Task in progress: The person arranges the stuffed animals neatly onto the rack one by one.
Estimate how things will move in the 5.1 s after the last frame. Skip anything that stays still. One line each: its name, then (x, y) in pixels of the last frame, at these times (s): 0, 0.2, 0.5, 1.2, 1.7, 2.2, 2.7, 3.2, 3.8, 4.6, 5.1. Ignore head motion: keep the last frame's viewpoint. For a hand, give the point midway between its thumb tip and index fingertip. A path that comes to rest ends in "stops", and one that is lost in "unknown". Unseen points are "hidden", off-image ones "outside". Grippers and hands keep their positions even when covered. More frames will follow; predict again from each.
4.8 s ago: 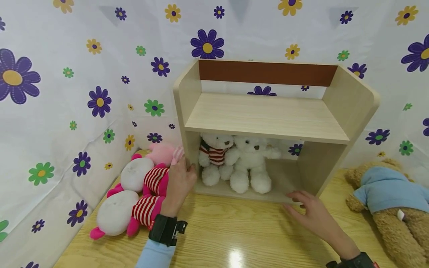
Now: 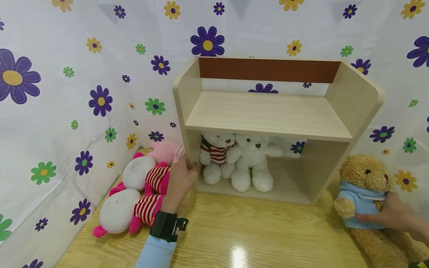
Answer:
brown teddy bear in blue hoodie: hidden (364, 208) (362, 207) (363, 206) (370, 209) (357, 211) (358, 211) (372, 214) (330, 217) (293, 189) (288, 175)

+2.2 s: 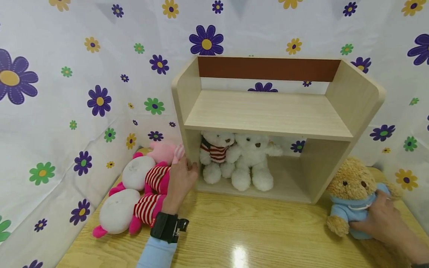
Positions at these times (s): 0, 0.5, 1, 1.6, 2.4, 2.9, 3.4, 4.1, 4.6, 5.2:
brown teddy bear in blue hoodie: (357, 210) (359, 210) (372, 213) (331, 217) (293, 188) (288, 174) (288, 166) (289, 162) stops
right hand: (350, 201) (351, 201) (352, 201) (321, 209) (284, 179) (282, 167) (281, 169) (275, 161) (266, 179) (265, 178)

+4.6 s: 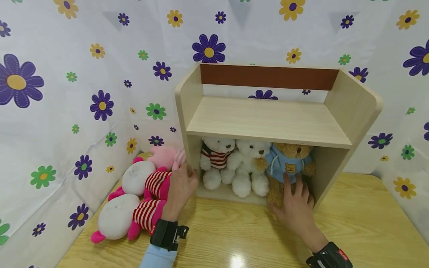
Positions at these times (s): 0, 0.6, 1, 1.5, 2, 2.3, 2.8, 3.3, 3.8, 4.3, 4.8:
pink and white panda plush with yellow glasses: (131, 215) (131, 215) (131, 215) (131, 215) (131, 215) (131, 215) (131, 215) (131, 215) (130, 215) (133, 214) (153, 191)
left hand: (189, 169) (190, 162) (188, 164) (189, 165) (189, 164) (189, 164) (190, 164) (177, 175) (162, 206) (158, 208) (142, 174)
right hand: (266, 184) (265, 184) (265, 179) (265, 176) (264, 176) (264, 176) (272, 181) (290, 187) (318, 176) (318, 167) (318, 168)

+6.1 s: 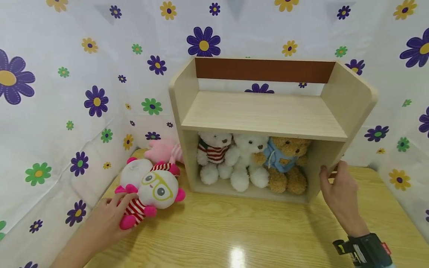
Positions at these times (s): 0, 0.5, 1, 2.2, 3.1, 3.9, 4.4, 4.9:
pink and white panda plush with yellow glasses: (149, 197) (154, 198) (155, 199) (200, 209) (277, 184) (296, 111) (298, 74) (301, 72)
left hand: (137, 207) (146, 203) (148, 204) (188, 209) (251, 186) (266, 127) (274, 94) (283, 87)

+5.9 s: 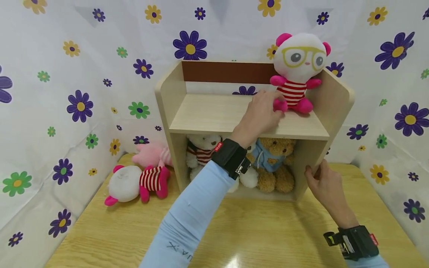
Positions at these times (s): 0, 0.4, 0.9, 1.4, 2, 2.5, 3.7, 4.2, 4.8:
left hand: (272, 111) (274, 108) (275, 109) (273, 115) (263, 144) (261, 179) (198, 195) (164, 184) (155, 177)

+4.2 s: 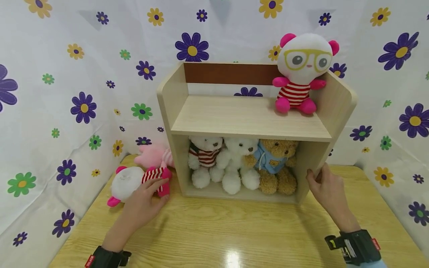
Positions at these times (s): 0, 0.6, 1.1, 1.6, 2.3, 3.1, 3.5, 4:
pink and white panda plush with yellow glasses: (140, 181) (139, 182) (138, 185) (147, 170) (127, 187) (131, 190) stops
left hand: (166, 185) (157, 177) (156, 176) (138, 167) (114, 189) (122, 189) (126, 188) (130, 189)

